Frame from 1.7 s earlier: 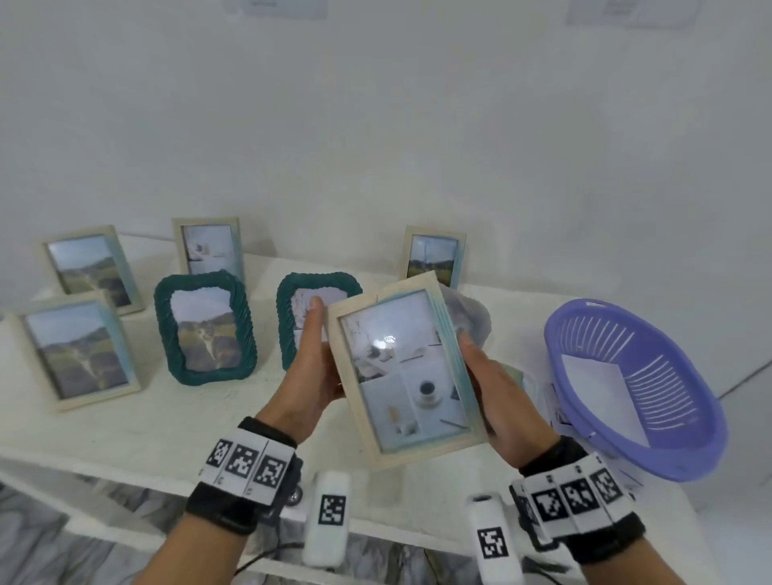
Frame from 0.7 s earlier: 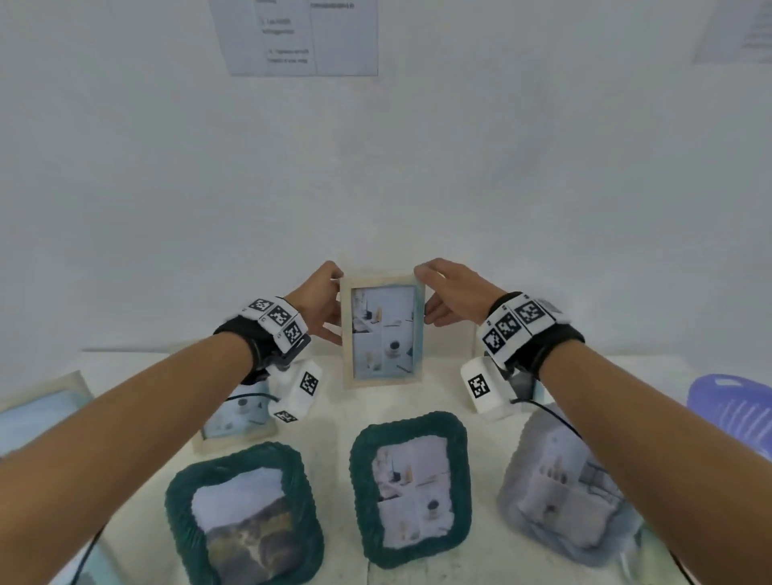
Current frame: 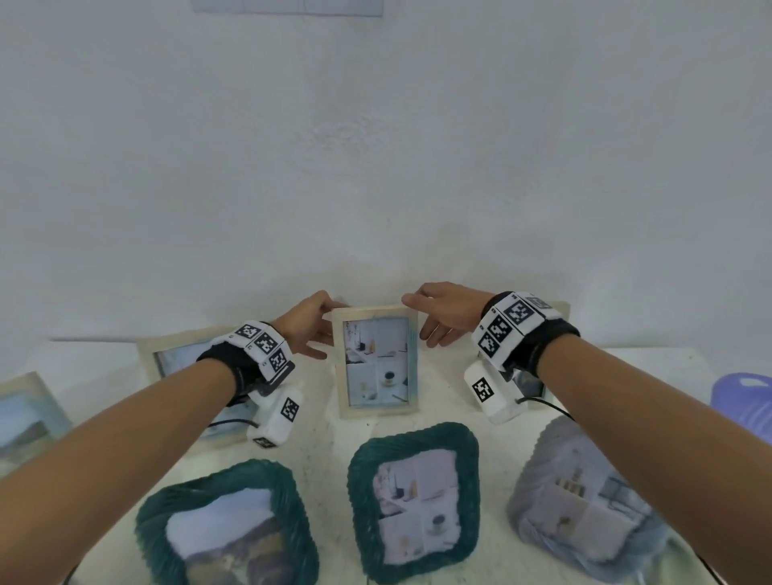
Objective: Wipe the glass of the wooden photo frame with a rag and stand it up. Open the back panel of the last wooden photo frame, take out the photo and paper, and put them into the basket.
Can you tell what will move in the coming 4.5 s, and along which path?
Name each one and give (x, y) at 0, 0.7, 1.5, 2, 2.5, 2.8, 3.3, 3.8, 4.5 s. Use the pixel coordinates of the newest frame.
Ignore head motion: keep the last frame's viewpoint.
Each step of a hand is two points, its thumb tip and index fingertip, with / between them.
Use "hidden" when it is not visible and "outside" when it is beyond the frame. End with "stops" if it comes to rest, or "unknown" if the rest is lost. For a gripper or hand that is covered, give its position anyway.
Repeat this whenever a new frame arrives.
wooden photo frame with collage picture: (376, 361) (404, 386) stops
wooden photo frame with blue-marked glass: (533, 384) (533, 384) (745, 315) outside outside outside outside stops
cat photo: (530, 355) (530, 355) (684, 301) outside outside hidden hidden hidden hidden
left hand: (334, 305)/(354, 319) (484, 303)/(477, 294) (603, 193)/(581, 206) (699, 517)/(669, 486) outside outside outside outside outside
right hand: (401, 295)/(412, 309) (563, 284)/(569, 289) (734, 248)/(724, 212) outside/(728, 510) outside outside outside outside outside

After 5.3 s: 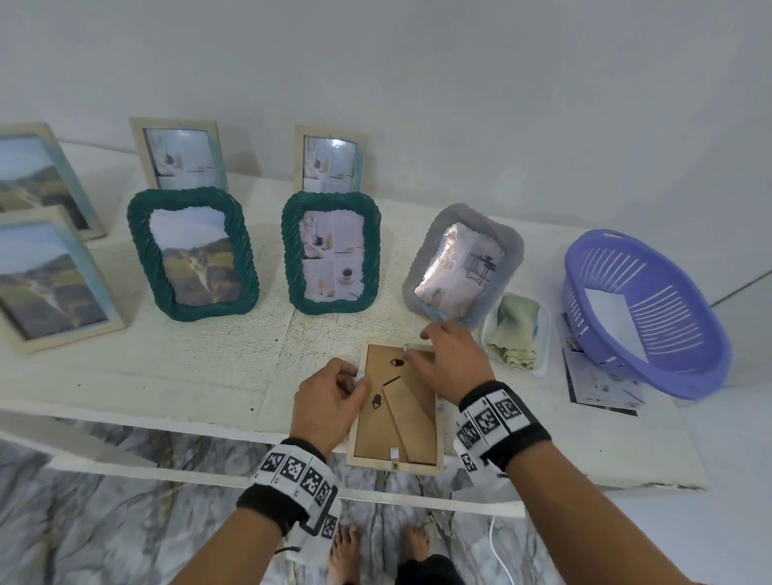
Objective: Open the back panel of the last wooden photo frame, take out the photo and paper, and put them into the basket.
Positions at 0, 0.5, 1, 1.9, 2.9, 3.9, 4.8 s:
right hand: (409, 348)/(423, 337) (411, 341)/(422, 345) (417, 361)/(419, 333) (393, 478)/(395, 463) (391, 460)/(382, 455) (410, 466)/(413, 454) (401, 416)/(430, 405)

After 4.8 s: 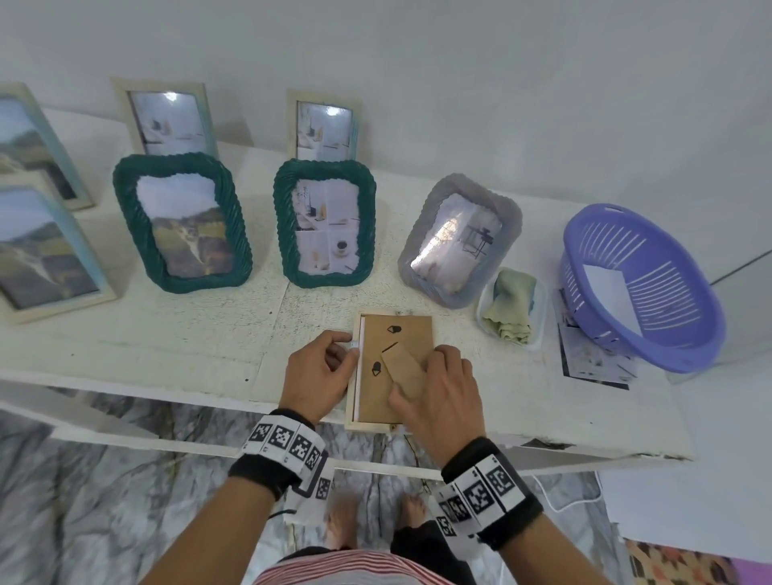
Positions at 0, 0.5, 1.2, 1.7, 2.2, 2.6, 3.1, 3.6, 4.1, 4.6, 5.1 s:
wooden photo frame with blue-marked glass: (388, 372) (387, 369) (371, 368) (365, 365) (366, 363) (366, 366) stops
brown back panel with stand: (396, 365) (464, 377) (448, 373) (461, 374) stops
cat photo: hidden (378, 366) (378, 366) (360, 359) (359, 357) (359, 351) (408, 356) (549, 367) (581, 351) (610, 339) (603, 362)
purple plastic basket: (643, 286) (643, 286) (643, 286) (643, 286) (643, 286) (643, 286) (643, 286) (643, 286) (651, 286) (686, 277) (663, 289)
left hand: (355, 348)/(353, 338) (349, 348)/(345, 335) (334, 345)/(335, 332) (333, 347)/(334, 331) (332, 345)/(333, 329) (328, 338)/(331, 329) (380, 340)/(382, 313) (536, 346)/(542, 347) (546, 341)/(550, 335) (589, 325)/(564, 304) (576, 324)/(577, 333)
right hand: (395, 387)/(424, 377) (469, 398)/(493, 387) (417, 377)/(438, 348) (336, 408)/(370, 321) (332, 408)/(374, 315) (333, 390)/(374, 316) (389, 387)/(429, 310) (556, 375)/(580, 323) (639, 367)/(647, 337) (703, 339)/(689, 316) (659, 364)/(649, 344)

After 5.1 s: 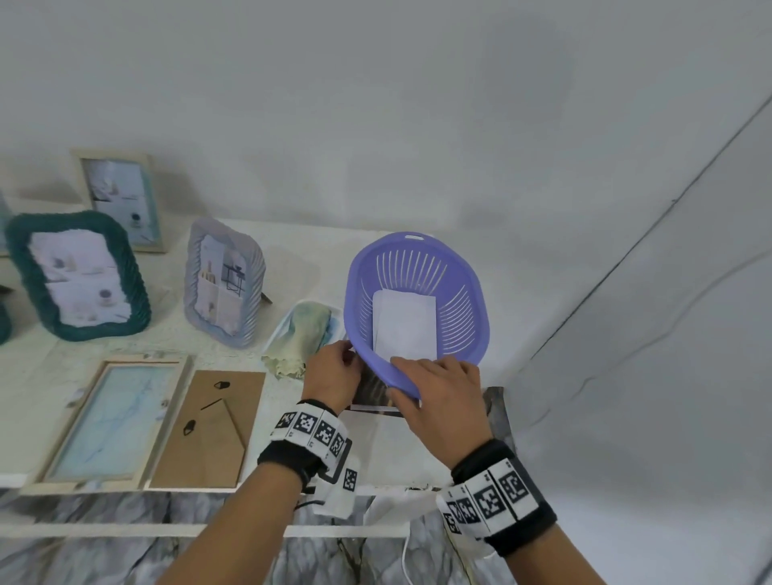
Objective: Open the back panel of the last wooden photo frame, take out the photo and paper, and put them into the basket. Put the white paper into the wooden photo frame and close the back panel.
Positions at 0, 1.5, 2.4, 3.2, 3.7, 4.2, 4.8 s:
brown back panel with stand: (209, 428) (209, 428) (209, 428) (209, 428) (209, 428) (194, 416) (205, 412)
white paper sheet with printed side: (404, 327) (387, 315) outside outside outside outside outside
left hand: (357, 353)/(359, 363) (351, 327)/(343, 306) (106, 314)/(104, 298) (52, 400)/(79, 376) (48, 413)/(87, 377) (49, 413)/(88, 378) (51, 413)/(83, 383)
right hand: (395, 390)/(396, 369) (402, 282)/(398, 261) (192, 312)/(204, 298) (138, 408)/(149, 385) (131, 411)/(174, 377) (171, 416)/(202, 392) (189, 423)/(227, 403)

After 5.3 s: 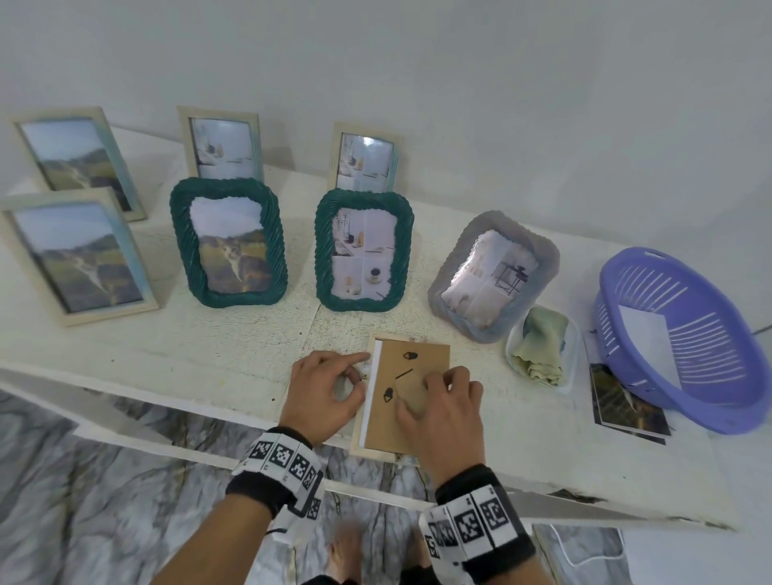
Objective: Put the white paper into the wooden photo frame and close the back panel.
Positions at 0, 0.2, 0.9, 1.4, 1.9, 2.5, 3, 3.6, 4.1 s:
right hand: (397, 406)/(426, 401) (389, 406)/(417, 399) (446, 403)/(440, 390) (433, 393)/(451, 389) (432, 391)/(452, 389) (431, 392)/(452, 391) (431, 378)/(443, 369) (433, 371)/(421, 345) (428, 377)/(414, 345)

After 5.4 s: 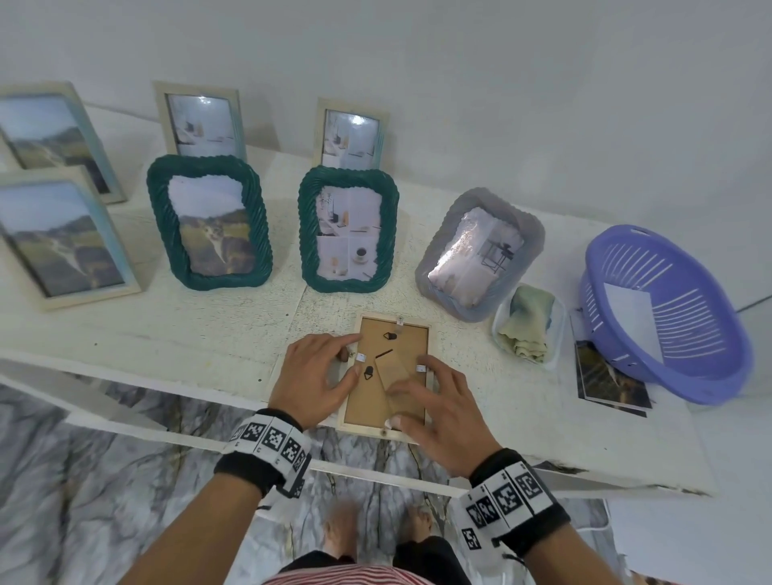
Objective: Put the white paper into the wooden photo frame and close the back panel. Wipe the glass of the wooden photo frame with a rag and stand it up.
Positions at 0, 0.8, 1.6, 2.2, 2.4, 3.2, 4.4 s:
wooden photo frame with blue-marked glass: (386, 376) (389, 373) (454, 380) (403, 377) (399, 380) (408, 373) (400, 384)
white paper sheet with printed side: hidden hidden (454, 380) (403, 377) (399, 380) (399, 372) (392, 394)
pale green rag: (526, 322) (526, 322) (526, 322) (524, 315) (524, 311) (437, 341) (412, 346)
left hand: (358, 366)/(362, 340) (367, 350)/(363, 326) (406, 341)/(410, 316) (359, 336)/(367, 306) (359, 336)/(364, 307) (378, 331)/(380, 294) (374, 340)/(370, 301)
right hand: (394, 422)/(391, 392) (400, 386)/(403, 352) (498, 373)/(491, 347) (529, 310)/(543, 306) (534, 320)/(537, 307) (421, 354)/(425, 321) (405, 357)/(399, 336)

